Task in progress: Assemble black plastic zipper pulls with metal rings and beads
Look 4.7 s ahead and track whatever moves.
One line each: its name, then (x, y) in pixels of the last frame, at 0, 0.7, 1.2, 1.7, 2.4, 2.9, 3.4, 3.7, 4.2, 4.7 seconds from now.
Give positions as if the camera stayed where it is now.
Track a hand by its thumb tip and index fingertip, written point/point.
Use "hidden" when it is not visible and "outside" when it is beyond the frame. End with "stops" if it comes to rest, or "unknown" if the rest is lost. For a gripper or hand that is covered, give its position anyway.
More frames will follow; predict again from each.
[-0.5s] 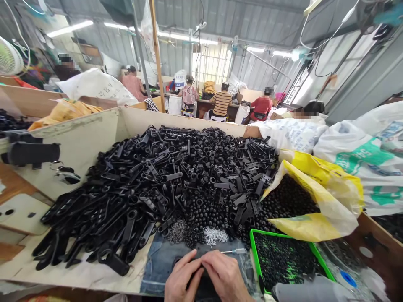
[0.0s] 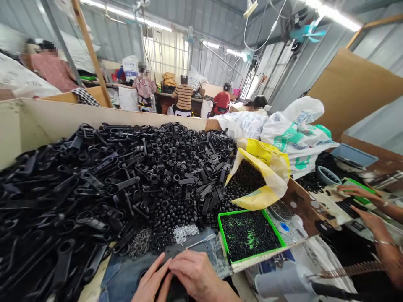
grey electric screwdriver: (283, 281) (283, 281) (283, 281) (267, 255) (185, 245) (179, 245) (168, 242) (185, 249) (198, 273) (268, 277)
assembled black plastic pull: hidden (170, 262) (167, 266) (168, 265) (169, 263) (169, 261) (172, 264) (174, 266) (176, 269) hidden
right hand: (173, 268)/(165, 269) (208, 237)/(205, 236) (206, 254)/(199, 248) (247, 255)/(245, 234) (176, 248)/(180, 236) (169, 249)/(175, 241) (153, 253)/(165, 250) (165, 257)/(170, 253) (202, 292)/(182, 245) (206, 243)/(206, 244)

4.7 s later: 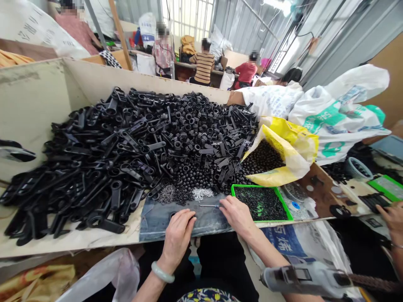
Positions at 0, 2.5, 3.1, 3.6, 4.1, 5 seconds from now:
thin metal pick tool: (213, 206) (228, 206) stops
right hand: (221, 206)/(220, 207) (239, 135)/(235, 122) (221, 148)/(219, 136) (218, 150)/(211, 135) (216, 153)/(209, 137) (205, 148)/(199, 129)

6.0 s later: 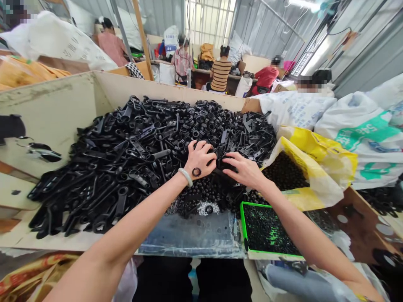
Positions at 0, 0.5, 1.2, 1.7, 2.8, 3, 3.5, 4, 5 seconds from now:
black plastic ring: (196, 172) (206, 232) (208, 237) (210, 241) (210, 138) hidden hidden hidden hidden
left hand: (215, 161)/(216, 161) (203, 166)/(217, 165) (187, 187)/(197, 179) (207, 217)/(208, 213) (180, 141)/(180, 124) (158, 152)/(157, 136) (154, 203)/(158, 200) (156, 205)/(159, 201) (159, 204)/(160, 204)
right hand: (225, 170)/(222, 160) (271, 204)/(267, 199) (209, 246)/(199, 239) (213, 238)/(208, 235) (200, 135)/(216, 117) (192, 164)/(195, 151) (184, 223)/(183, 215) (184, 224)/(185, 218) (183, 187)/(184, 185)

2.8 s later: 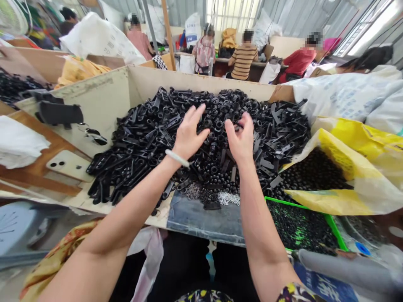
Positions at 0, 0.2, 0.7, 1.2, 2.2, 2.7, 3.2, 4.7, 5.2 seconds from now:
black plastic pull with looped end: hidden hidden hidden hidden (179, 188) (203, 225) (210, 229) (213, 236) (213, 235)
black plastic ring insert: hidden hidden hidden hidden (206, 176) (211, 214) (213, 224) (214, 232) (215, 232)
left hand: (208, 130)/(208, 113) (188, 140)/(187, 124) (180, 188)/(183, 186) (182, 190)/(184, 187) (186, 188)/(186, 189) (208, 216)/(212, 215) (216, 225)/(221, 232) (218, 239)/(221, 236) (221, 238)/(221, 241)
right hand: (228, 124)/(247, 106) (220, 152)/(222, 140) (206, 210)/(205, 203) (206, 211)/(206, 206) (205, 176)/(207, 175) (217, 221)/(214, 216) (220, 237)/(214, 237) (224, 237)/(218, 232) (224, 239)/(220, 235)

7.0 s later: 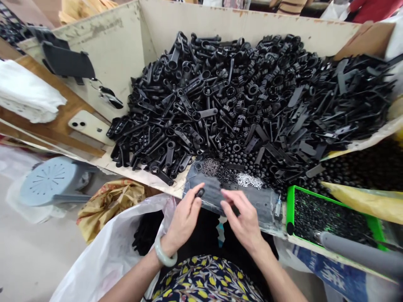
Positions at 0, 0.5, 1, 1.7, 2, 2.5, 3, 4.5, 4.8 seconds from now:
black plastic pull with looped end: (199, 194) (195, 194) (196, 194) (204, 202) (209, 209) (209, 215) (207, 212) (197, 184) (199, 188)
black plastic ring insert: (201, 192) (197, 191) (198, 189) (205, 200) (208, 204) (212, 212) (210, 210) (199, 179) (201, 184)
left hand: (200, 199)/(203, 187) (207, 192)/(206, 191) (210, 198)/(207, 193) (216, 206)/(213, 201) (222, 216)/(225, 209) (223, 223)/(225, 217) (220, 220)/(223, 215) (212, 180)/(208, 185) (214, 185)/(207, 192)
right hand: (223, 202)/(220, 191) (232, 190)/(228, 185) (213, 175)/(214, 177) (211, 197)/(203, 194) (216, 207)/(205, 203) (215, 210)/(208, 209) (215, 210)/(207, 207) (225, 184)/(225, 184) (225, 186)/(223, 186)

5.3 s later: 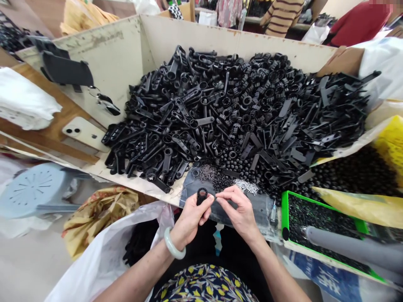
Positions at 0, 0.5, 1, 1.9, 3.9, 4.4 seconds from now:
black plastic pull with looped end: (201, 198) (205, 201) (208, 202) (213, 214) (221, 216) (221, 216)
black plastic ring insert: (203, 194) (206, 197) (208, 197) (215, 201) (222, 203) (221, 205)
left hand: (216, 195)/(211, 201) (219, 197)/(214, 204) (223, 199)/(218, 205) (219, 199)/(227, 206) (224, 208)/(224, 205) (223, 206)/(228, 213)
right hand: (220, 198)/(216, 197) (223, 201)/(217, 199) (224, 206)/(220, 199) (231, 209)/(226, 204) (229, 217)/(223, 210) (229, 216)/(224, 210)

